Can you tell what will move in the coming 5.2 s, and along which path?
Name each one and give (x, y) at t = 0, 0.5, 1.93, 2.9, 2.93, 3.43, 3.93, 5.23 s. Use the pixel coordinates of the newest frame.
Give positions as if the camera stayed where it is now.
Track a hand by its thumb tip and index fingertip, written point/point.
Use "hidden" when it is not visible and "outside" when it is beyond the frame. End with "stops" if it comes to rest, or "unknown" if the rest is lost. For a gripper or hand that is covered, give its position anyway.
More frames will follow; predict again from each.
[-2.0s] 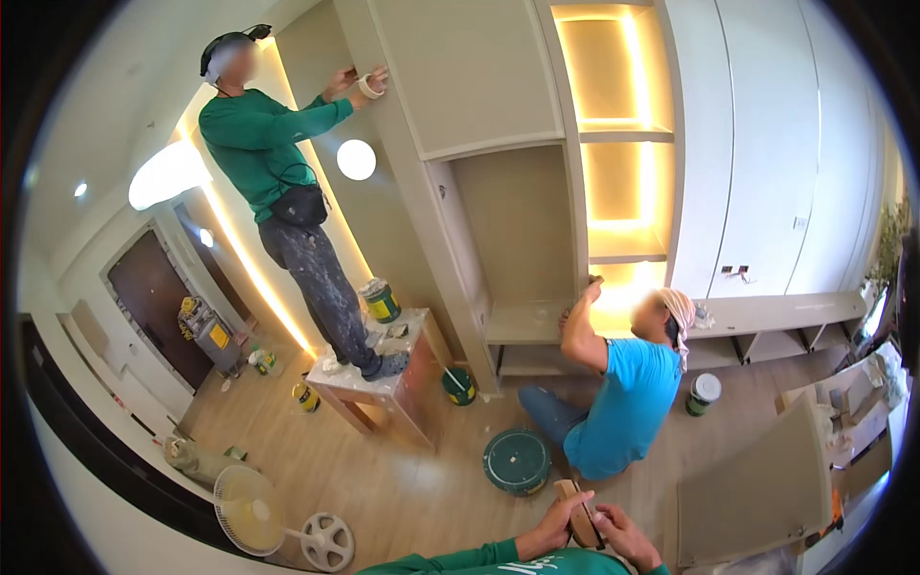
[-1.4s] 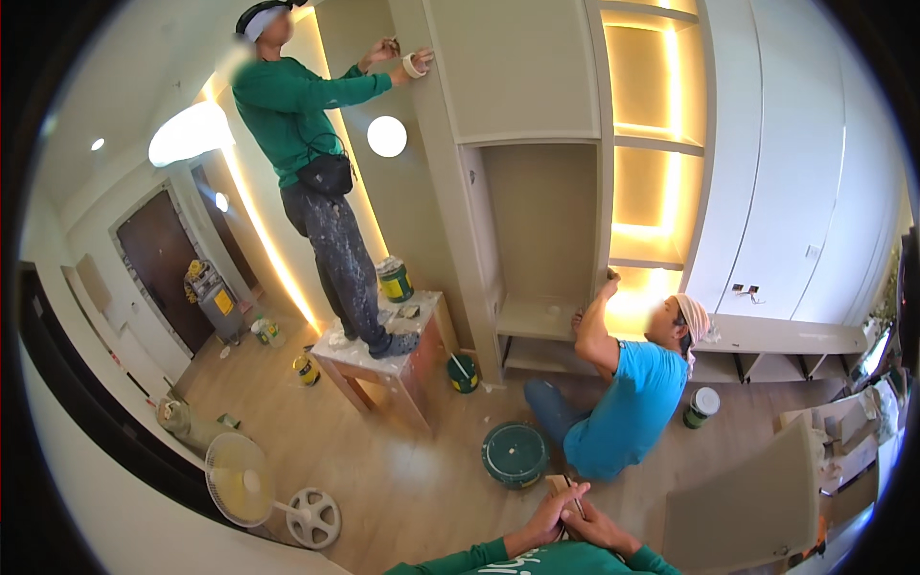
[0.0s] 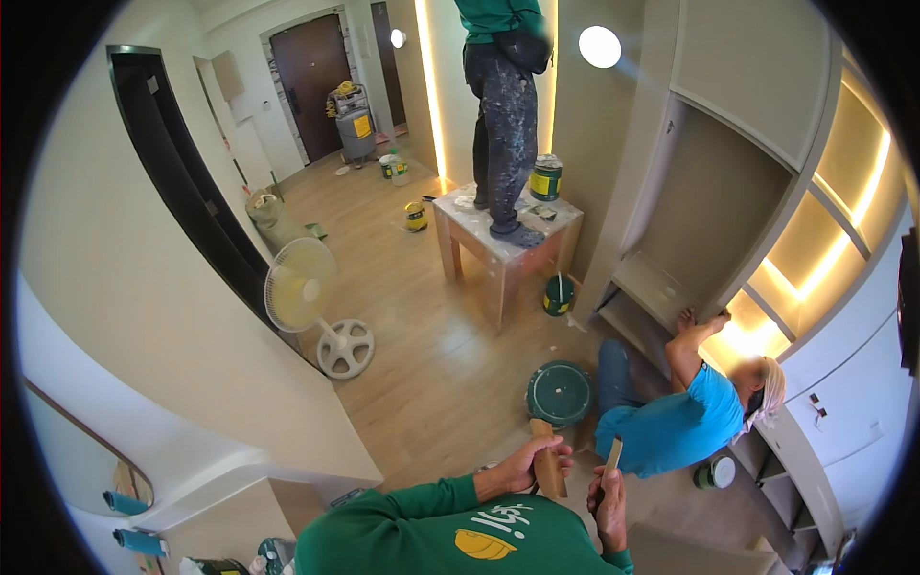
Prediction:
wooden hand plane body: (546, 459) (548, 443) (618, 566) outside outside outside (512, 564) (509, 573)
plane blade wrapped in pale tape: (611, 464) (618, 480) outside outside outside outside (504, 559) (507, 565)
left hand: (555, 437)/(562, 443) (547, 395)/(574, 424) (645, 553)/(634, 565) outside outside outside (510, 569)/(505, 565) (507, 574)/(502, 571)
right hand: (617, 470)/(597, 472) (639, 475)/(607, 462) outside outside outside outside outside outside

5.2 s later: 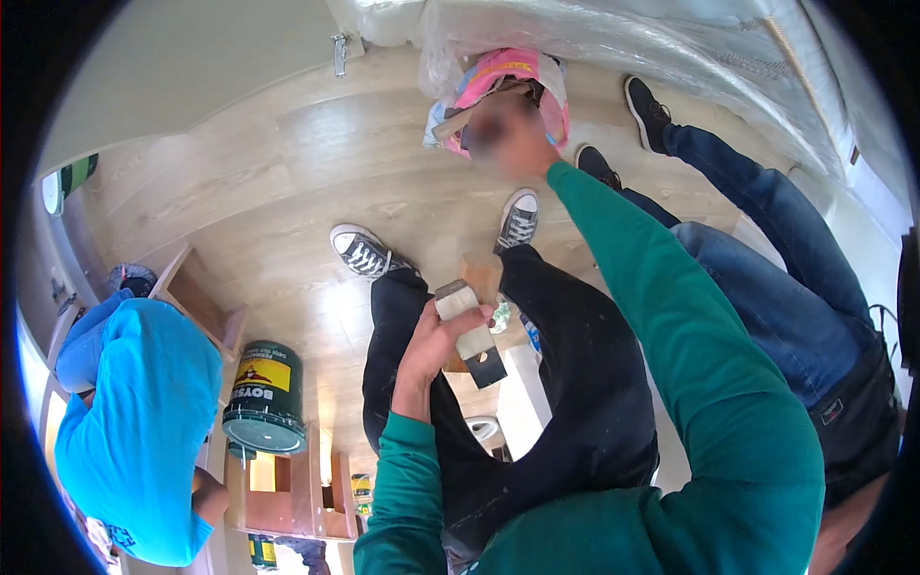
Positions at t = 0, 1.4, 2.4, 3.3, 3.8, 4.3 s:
left hand: (484, 313)/(485, 302) (484, 322)/(485, 306) (487, 332)/(483, 313) (491, 322)/(486, 316) stops
right hand: (492, 139)/(496, 114) (428, 126)/(463, 101) (481, 101)/(482, 104) (499, 100)/(493, 108) (484, 132)/(477, 110) (497, 130)/(497, 110)

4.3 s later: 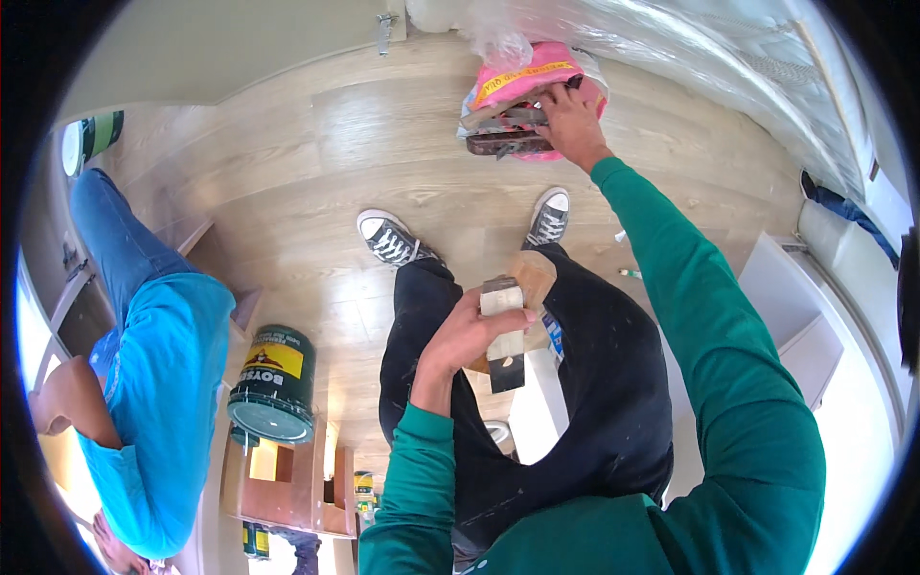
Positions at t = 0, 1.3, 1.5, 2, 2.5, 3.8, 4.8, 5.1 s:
wooden hand plane body: (528, 287) outside outside outside outside outside outside outside
plane blade wrapped in pale tape: (503, 333) outside outside outside outside outside outside outside
left hand: (533, 317)/(525, 305) outside outside outside outside outside outside outside
right hand: (546, 123)/(548, 103) outside outside outside (338, 424)/(342, 389) (319, 451)/(317, 430) (345, 522)/(340, 510) (342, 508)/(337, 497)

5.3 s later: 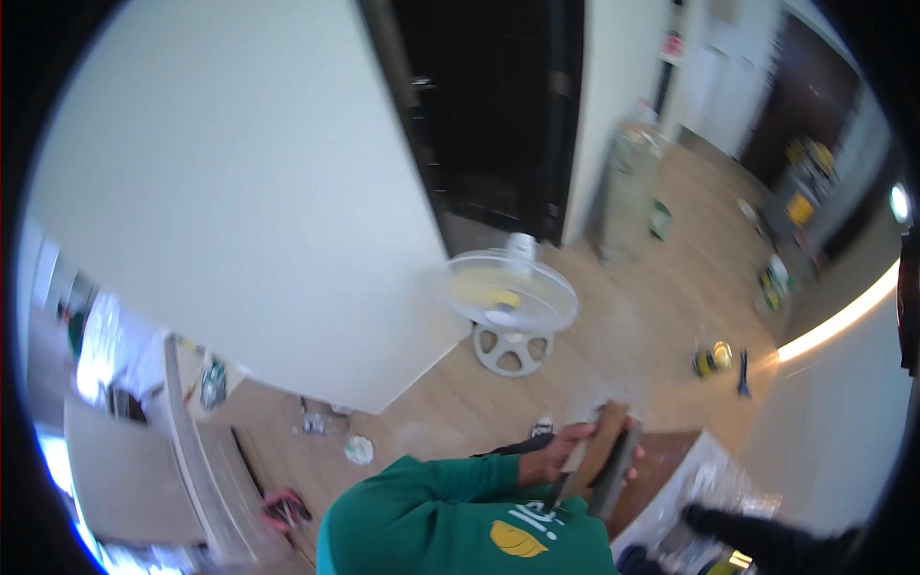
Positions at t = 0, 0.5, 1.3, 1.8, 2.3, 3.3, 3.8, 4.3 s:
wooden hand plane body: (595, 450) (666, 350) (670, 261) (621, 196) (629, 264) (647, 328) (562, 499) outside
plane blade wrapped in pale tape: (568, 469) (649, 378) (672, 274) (631, 209) (641, 246) (657, 337) (592, 502) outside
gray sharpening stone: (615, 473) (691, 366) (689, 256) (634, 185) (625, 255) (646, 301) (558, 467) (404, 554)
left hand: (589, 428)/(631, 423) (653, 328)/(687, 315) (654, 263)/(660, 239) (607, 198)/(604, 179) (611, 262)/(593, 242) (638, 352)/(612, 322) (552, 528)/(515, 501) outside
right hand: (573, 493)/(571, 494) (627, 392)/(625, 399) (668, 358)/(668, 362) (681, 278)/(678, 285) (613, 240)/(611, 243) (671, 298)/(671, 300) (575, 345)/(580, 346) (488, 391)/(493, 388)

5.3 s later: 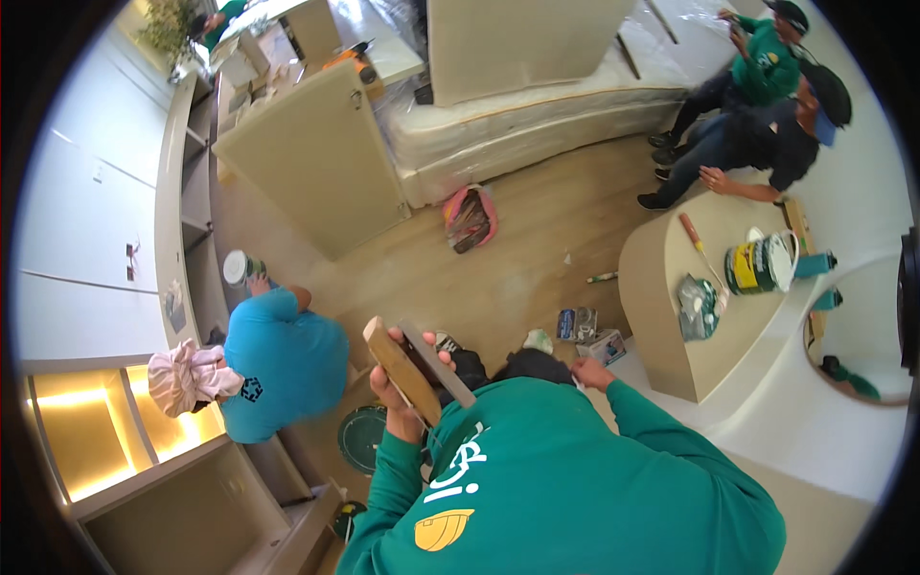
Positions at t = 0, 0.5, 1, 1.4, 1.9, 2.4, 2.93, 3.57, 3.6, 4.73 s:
wooden hand plane body: (402, 372) (412, 274) (458, 282) (443, 269) (442, 266) (451, 265) (454, 277) (392, 309) (392, 322) outside
plane blade wrapped in pale tape: (449, 433) (415, 291) (456, 291) (440, 271) (438, 270) (445, 271) (453, 286) (408, 324) (409, 336) outside
gray sharpening stone: (437, 364) (439, 269) (476, 277) (458, 263) (454, 259) (463, 259) (472, 271) (406, 285) (403, 295) outside
wooden-handled hammer: hidden hidden (466, 228) (476, 238) (481, 240) (469, 238) (493, 204) (504, 208) (512, 212) (392, 428)
left hand: (376, 372)/(395, 329) (402, 271)/(416, 254) (451, 287)/(468, 277) (435, 275)/(452, 264) (436, 271)/(454, 260) (443, 270)/(463, 261) (445, 280)/(461, 270) (382, 324)/(377, 292) (384, 338)/(374, 306) outside
right hand: (569, 368)/(570, 375) (506, 226)/(508, 229) (475, 209)/(477, 211) (481, 206)/(483, 203) (495, 215)/(499, 212) (480, 215)/(478, 211) (514, 190)/(526, 186) (453, 209)/(443, 207) (453, 220)/(447, 218) (393, 437)/(403, 430)

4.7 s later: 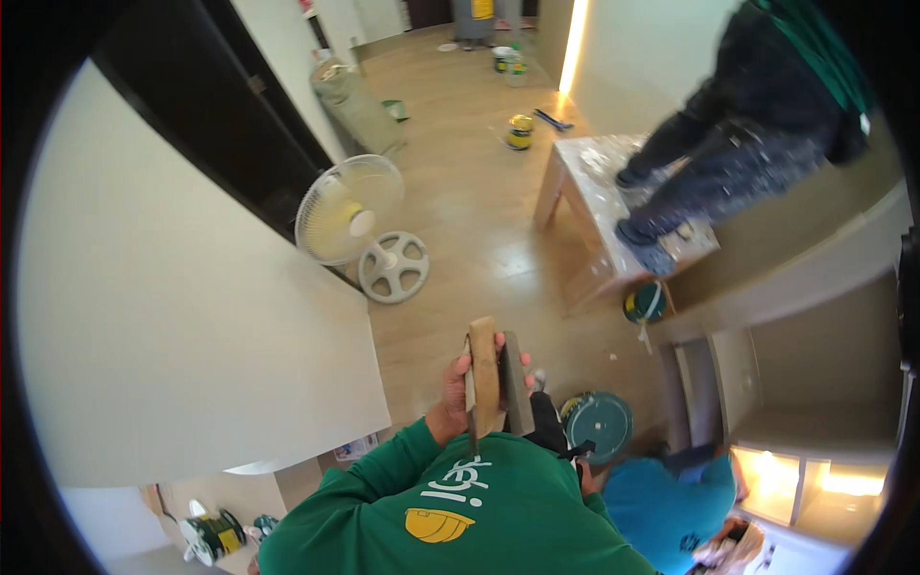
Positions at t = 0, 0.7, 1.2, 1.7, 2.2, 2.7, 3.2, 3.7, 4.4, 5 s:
wooden hand plane body: (484, 375) (481, 190) (442, 91) (411, 63) (414, 49) (366, 56) (305, 82) (280, 88) (242, 128) (201, 182)
plane blade wrapped in pale tape: (469, 394) (485, 208) (443, 98) (417, 67) (421, 50) (371, 58) (314, 80) (288, 83) (249, 125) (208, 175)
gray sharpening stone: (516, 384) (509, 183) (464, 87) (423, 54) (422, 44) (371, 48) (309, 74) (283, 81) (243, 119) (201, 173)
wooden-handled hammer: (581, 463) (607, 316) (580, 213) (542, 143) (511, 97) (445, 113) (396, 94) (358, 116) hidden hidden
left hand: (462, 354)/(502, 333) (456, 183)/(476, 166) (422, 90)/(438, 80) (396, 66)/(400, 59) (399, 51)/(396, 50) (354, 60)/(352, 59) (296, 87)/(293, 88) (272, 94)/(265, 98) (234, 137)/(231, 136) (196, 192)/(191, 194)
right hand: (583, 457)/(572, 459) (611, 330)/(609, 338) (574, 213)/(571, 218) (546, 149)/(548, 152) (487, 98)/(489, 99) (447, 112)/(452, 114) (397, 93)/(401, 91) (362, 108)/(366, 113) (324, 159)/(328, 161) (280, 186)/(285, 187)

